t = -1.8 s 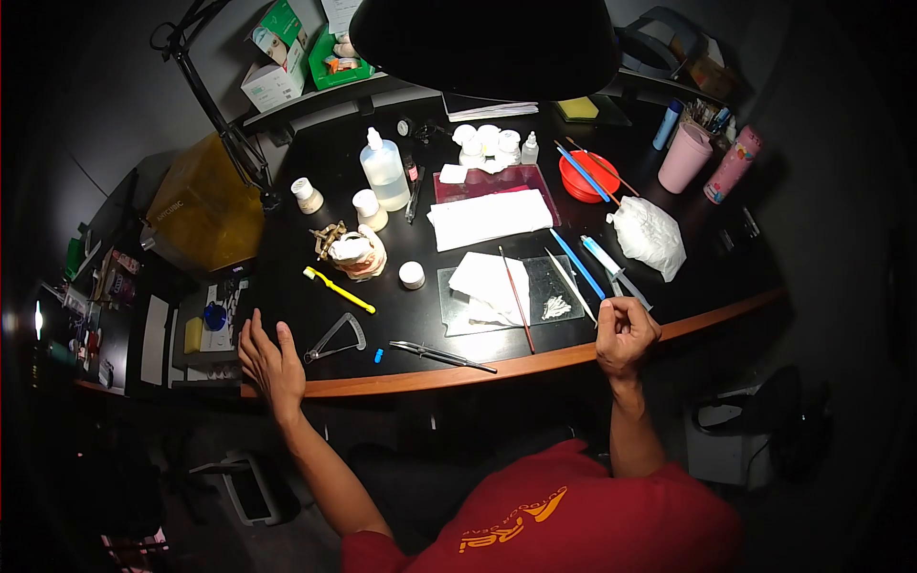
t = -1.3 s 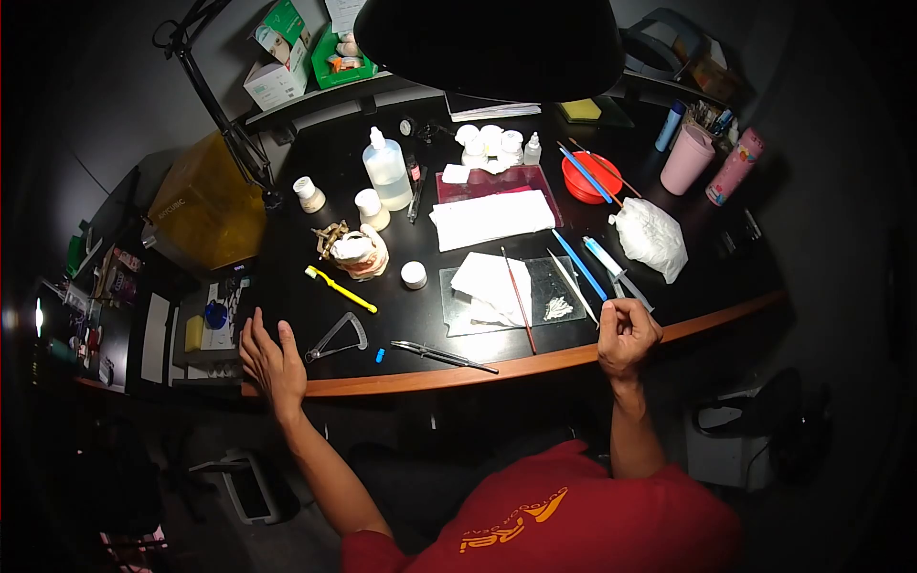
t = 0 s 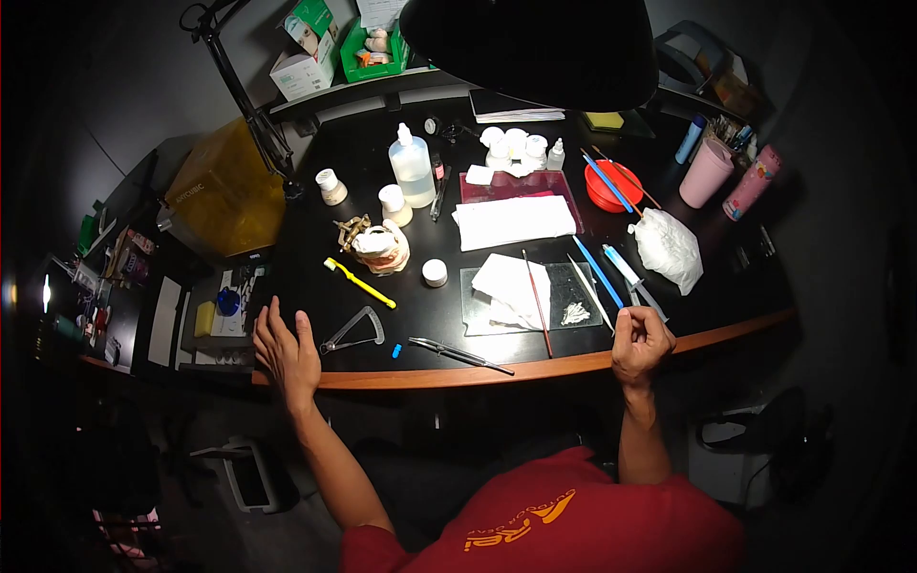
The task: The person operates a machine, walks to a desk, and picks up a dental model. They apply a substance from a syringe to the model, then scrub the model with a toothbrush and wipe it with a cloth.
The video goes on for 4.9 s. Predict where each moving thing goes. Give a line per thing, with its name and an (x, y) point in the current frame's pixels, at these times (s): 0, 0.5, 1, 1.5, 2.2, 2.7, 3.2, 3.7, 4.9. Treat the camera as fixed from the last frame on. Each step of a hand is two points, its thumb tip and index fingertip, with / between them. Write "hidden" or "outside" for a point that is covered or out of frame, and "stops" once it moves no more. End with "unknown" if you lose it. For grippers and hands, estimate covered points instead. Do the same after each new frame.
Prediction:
white and blue syringe: (633, 279) (633, 279) (633, 279) (633, 279) (633, 279) (633, 279) (651, 287) (658, 284) (684, 248)
right hand: (626, 310)/(626, 317) (626, 310)/(627, 317) (627, 309)/(627, 317) (627, 310)/(628, 317) (627, 311)/(627, 317) (637, 310)/(641, 310) (658, 305)/(662, 301) (661, 301)/(667, 299) (686, 263)/(692, 264)

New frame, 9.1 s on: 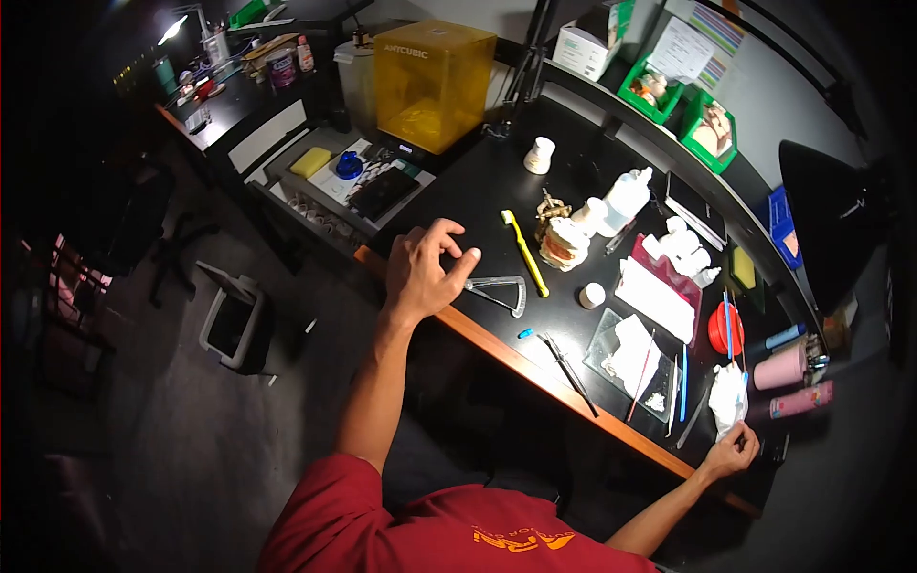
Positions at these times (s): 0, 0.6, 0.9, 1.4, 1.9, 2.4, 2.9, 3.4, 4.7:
left hand: (472, 252)/(460, 243) (483, 251)/(458, 227) (481, 250)/(457, 225) (480, 250)/(454, 233) (480, 250)/(458, 235) (479, 251)/(457, 235) (479, 249)/(456, 236) (478, 249)/(453, 234) (467, 244)/(454, 225)

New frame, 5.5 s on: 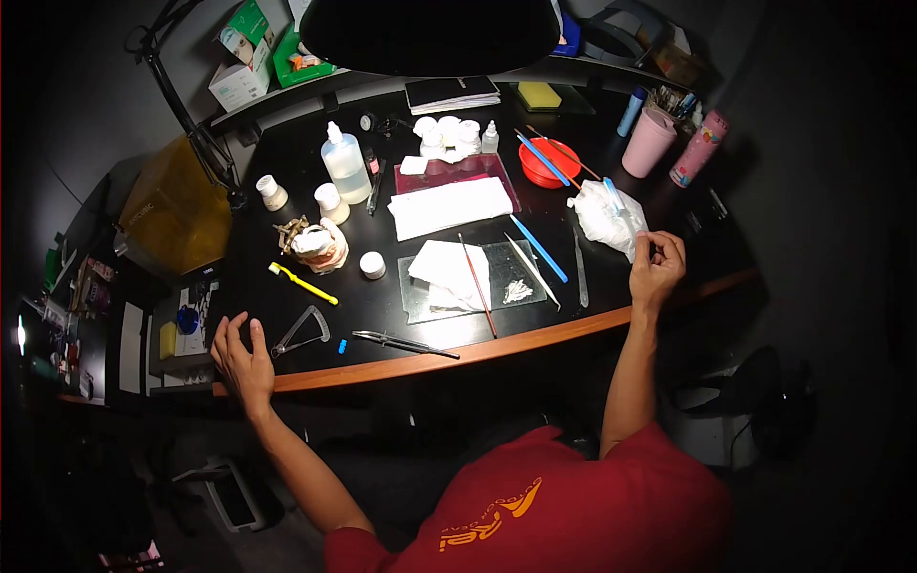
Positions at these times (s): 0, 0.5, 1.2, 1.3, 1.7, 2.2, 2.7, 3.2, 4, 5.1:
white and blue syringe: (626, 213) (625, 214) (623, 206) (621, 205) (629, 199) (386, 349) (387, 353) (383, 355) (409, 404) (660, 210)
small blue syringe cap: (342, 347) (342, 347) (342, 345) (345, 346) (345, 344) (352, 355) (352, 358) (350, 360) (363, 409) (637, 186)
left hand: (254, 324)/(242, 316) (254, 325)/(242, 317) (344, 349)/(334, 345) (344, 348)/(336, 345) (341, 347)/(334, 351) (343, 359)/(338, 361) (341, 360)/(337, 363) (343, 366)/(337, 367) (364, 407)/(355, 412) (301, 324)/(273, 302)
right hand: (642, 234)/(643, 237) (636, 227)/(640, 222) (617, 201)/(628, 203) (618, 200)/(628, 203) (624, 202)/(629, 202) (408, 352)/(403, 347) (406, 358)/(399, 351) (404, 360)/(394, 350) (417, 412)/(415, 407) (656, 209)/(657, 208)

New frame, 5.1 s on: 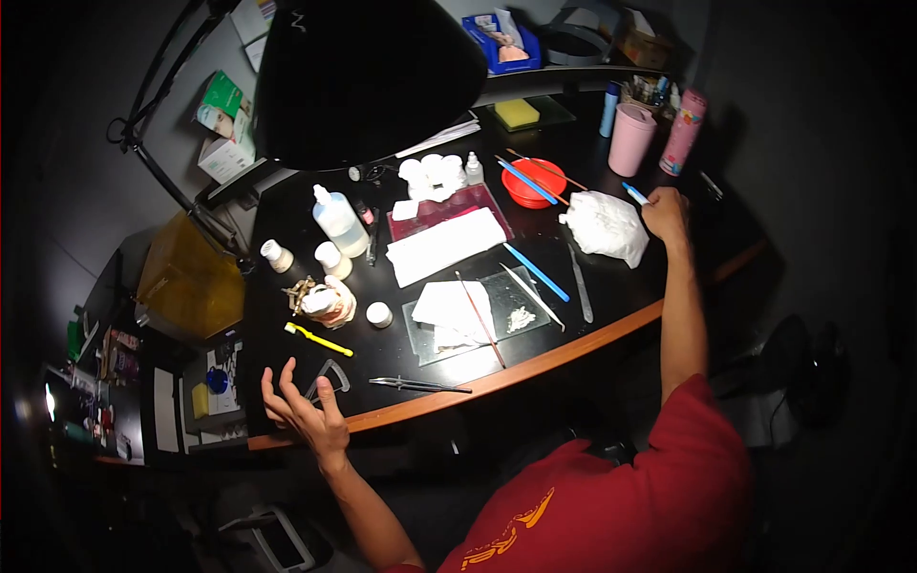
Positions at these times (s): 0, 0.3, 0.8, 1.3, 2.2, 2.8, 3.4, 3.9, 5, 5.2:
white and blue syringe: (652, 208) (649, 217) (650, 224) (651, 232) stops
left hand: (319, 379)/(291, 362) (321, 380)/(273, 355) (305, 377)/(274, 358) (303, 369)/(275, 358) (314, 369)/(278, 362) (300, 384)/(271, 371) (243, 285)/(245, 267) (330, 319)/(277, 262) (315, 297)/(299, 269) (311, 295)/(299, 269)
right hand: (649, 206)/(650, 204) (648, 212)/(649, 207) (618, 148)/(620, 141) (524, 252)/(530, 248) (517, 267)/(523, 264) (509, 249)/(505, 246) (510, 240)/(500, 237) (506, 246)/(497, 243) (505, 247)/(495, 243) unknown

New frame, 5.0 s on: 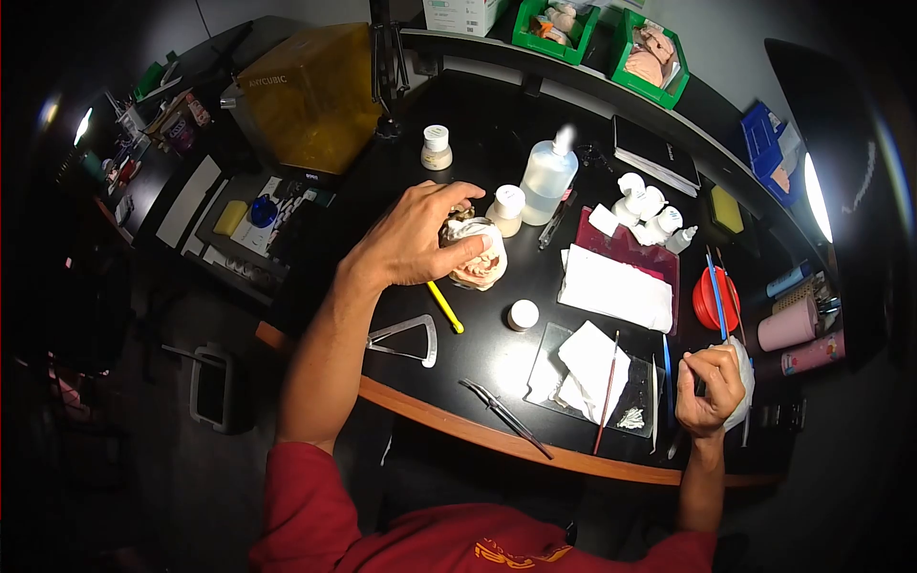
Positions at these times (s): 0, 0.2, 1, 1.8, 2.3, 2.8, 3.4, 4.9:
dental model on brass articulator: (473, 249) (472, 249) (473, 253) (470, 244) (443, 218) (426, 161) (430, 162) (441, 199)
left hand: (480, 249)/(476, 196) (478, 243)/(476, 196) (475, 281)/(481, 207) (467, 278)/(475, 214) (452, 248)/(442, 196) (375, 146)/(444, 136) (377, 146)/(452, 135) (455, 229)/(432, 181)

